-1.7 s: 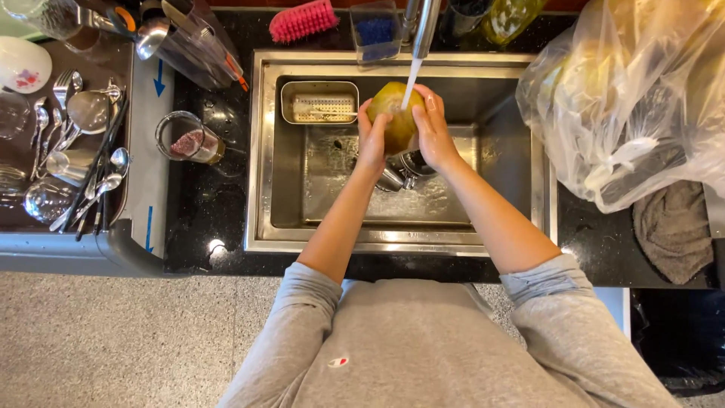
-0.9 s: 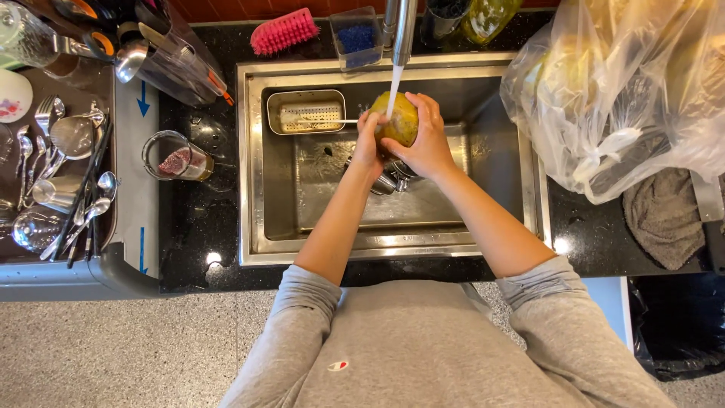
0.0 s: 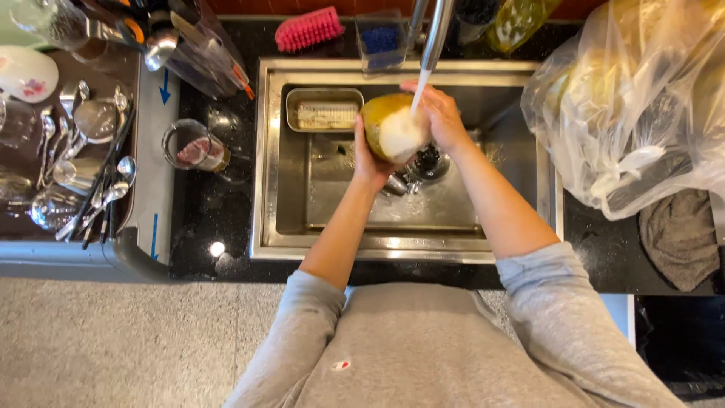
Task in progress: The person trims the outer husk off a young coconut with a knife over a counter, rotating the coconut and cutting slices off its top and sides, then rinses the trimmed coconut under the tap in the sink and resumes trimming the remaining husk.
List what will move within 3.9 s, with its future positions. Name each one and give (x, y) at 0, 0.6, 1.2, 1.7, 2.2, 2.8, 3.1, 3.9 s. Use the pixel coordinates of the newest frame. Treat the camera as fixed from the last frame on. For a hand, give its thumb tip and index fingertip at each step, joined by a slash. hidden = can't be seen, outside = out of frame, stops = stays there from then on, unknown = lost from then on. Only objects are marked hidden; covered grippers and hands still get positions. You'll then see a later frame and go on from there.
trimmed coconut with white top: (394, 127) (378, 113) (329, 120) (390, 129) (446, 156) (364, 123) (348, 129) (301, 192)
left hand: (354, 118)/(394, 115) (340, 111)/(372, 109) (283, 134)/(331, 113) (358, 111)/(368, 109) (416, 125)/(408, 130) (327, 125)/(356, 112) (327, 122)/(314, 118) (328, 218)/(273, 188)
right hand: (417, 98)/(403, 89) (414, 78)/(396, 86) (372, 104)/(368, 111) (427, 119)/(384, 118) (488, 152)/(448, 139) (374, 83)/(364, 82) (374, 99)/(342, 115) (391, 176)/(386, 161)

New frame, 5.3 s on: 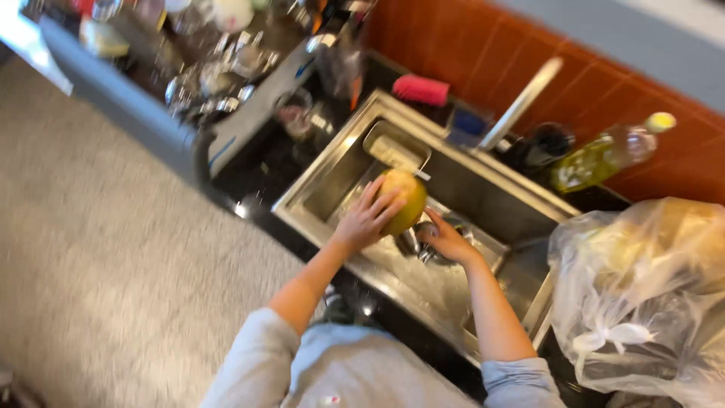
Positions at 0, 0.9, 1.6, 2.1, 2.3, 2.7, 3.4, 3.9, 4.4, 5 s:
trimmed coconut with white top: (399, 201) (167, 210) (24, 285) (0, 311) (6, 294) (66, 271) (185, 225) (106, 167) (106, 167) hidden
left hand: (388, 227)/(404, 199) (161, 214)/(178, 213) (41, 300)/(56, 294) (30, 320)/(55, 305) (41, 303)/(60, 292) (102, 269)/(109, 265) (168, 245)/(180, 246) (253, 250)/(252, 247) (272, 276)/(286, 255) (267, 303)/(282, 293)
right hand: (418, 238)/(422, 209) (213, 233)/(222, 194) (105, 283)/(107, 265) (85, 306)/(96, 274) (83, 295)/(94, 262) (127, 277)/(141, 250) (227, 237)/(239, 226) (268, 260)/(264, 247) (291, 275)/(288, 273) (288, 322)/(288, 318)

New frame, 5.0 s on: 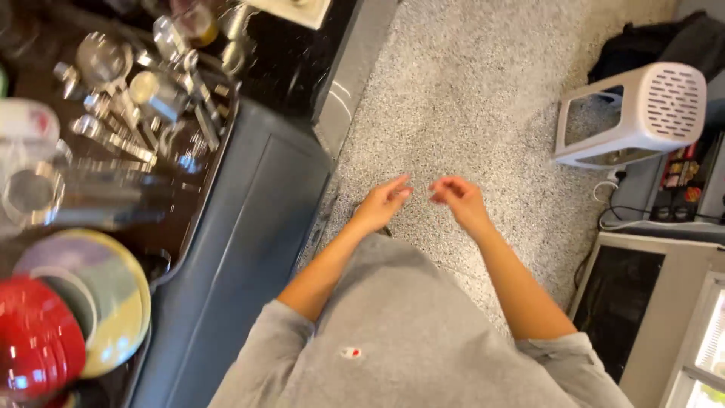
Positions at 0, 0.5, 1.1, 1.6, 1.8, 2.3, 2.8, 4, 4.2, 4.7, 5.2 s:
left hand: (407, 196)/(409, 177) (459, 116)/(466, 117) outside outside outside outside outside outside outside outside outside
right hand: (438, 188)/(435, 187) (511, 106)/(503, 110) outside outside outside outside outside outside outside outside outside

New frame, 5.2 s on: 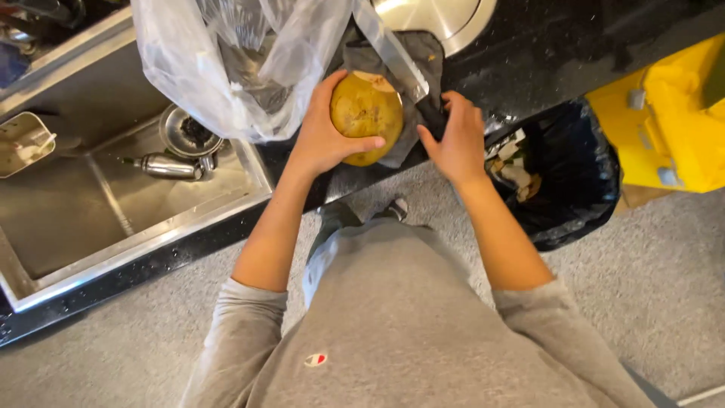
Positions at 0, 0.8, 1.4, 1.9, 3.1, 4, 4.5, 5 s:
yellow-green coconut with husk: (365, 117) (331, 74) (338, 57) (338, 53) (336, 64) (360, 72) (364, 83) (357, 70)
large knife with black handle: (408, 75) (393, 66) (365, 51) (357, 39) (371, 87) (385, 104) (373, 71) (375, 65)
left hand: (379, 144)/(342, 73) (359, 127)/(332, 54) (357, 109)/(327, 52) (355, 106)/(325, 53) (343, 91)/(316, 46) (376, 129)/(357, 56) (362, 132)/(349, 60) (361, 132)/(349, 58)
right hand: (421, 128)/(445, 95) (397, 143)/(408, 132) (379, 143)/(393, 138) (375, 129)/(390, 122) (376, 121)/(388, 118) (388, 164)/(401, 164) (377, 134)/(392, 131) (379, 141)/(394, 142)

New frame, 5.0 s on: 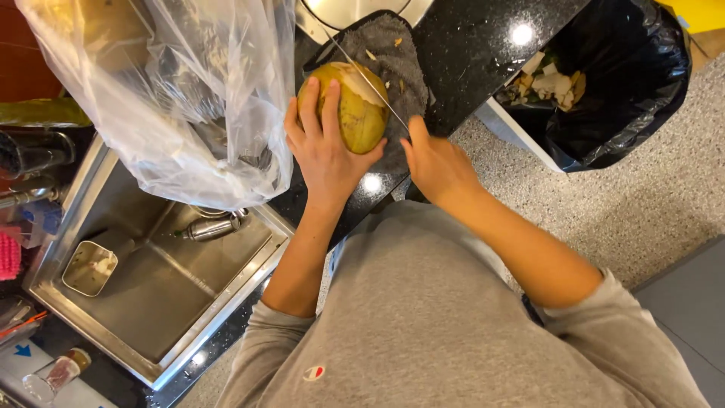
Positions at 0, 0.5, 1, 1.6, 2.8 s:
yellow-green coconut with husk: (346, 108) (350, 109) (356, 103) (366, 118) (359, 106)
large knife with black handle: (362, 75) (374, 88) (379, 81) (387, 82) (391, 98)
left hand: (379, 143)/(334, 82) (381, 143)/(336, 84) (385, 139)/(337, 74) (396, 157)/(364, 101) (385, 132)/(337, 76)
right hand: (402, 142)/(417, 135) (402, 144)/(416, 134) (407, 136)/(420, 128) (416, 159)/(432, 152) (425, 159)/(438, 147)

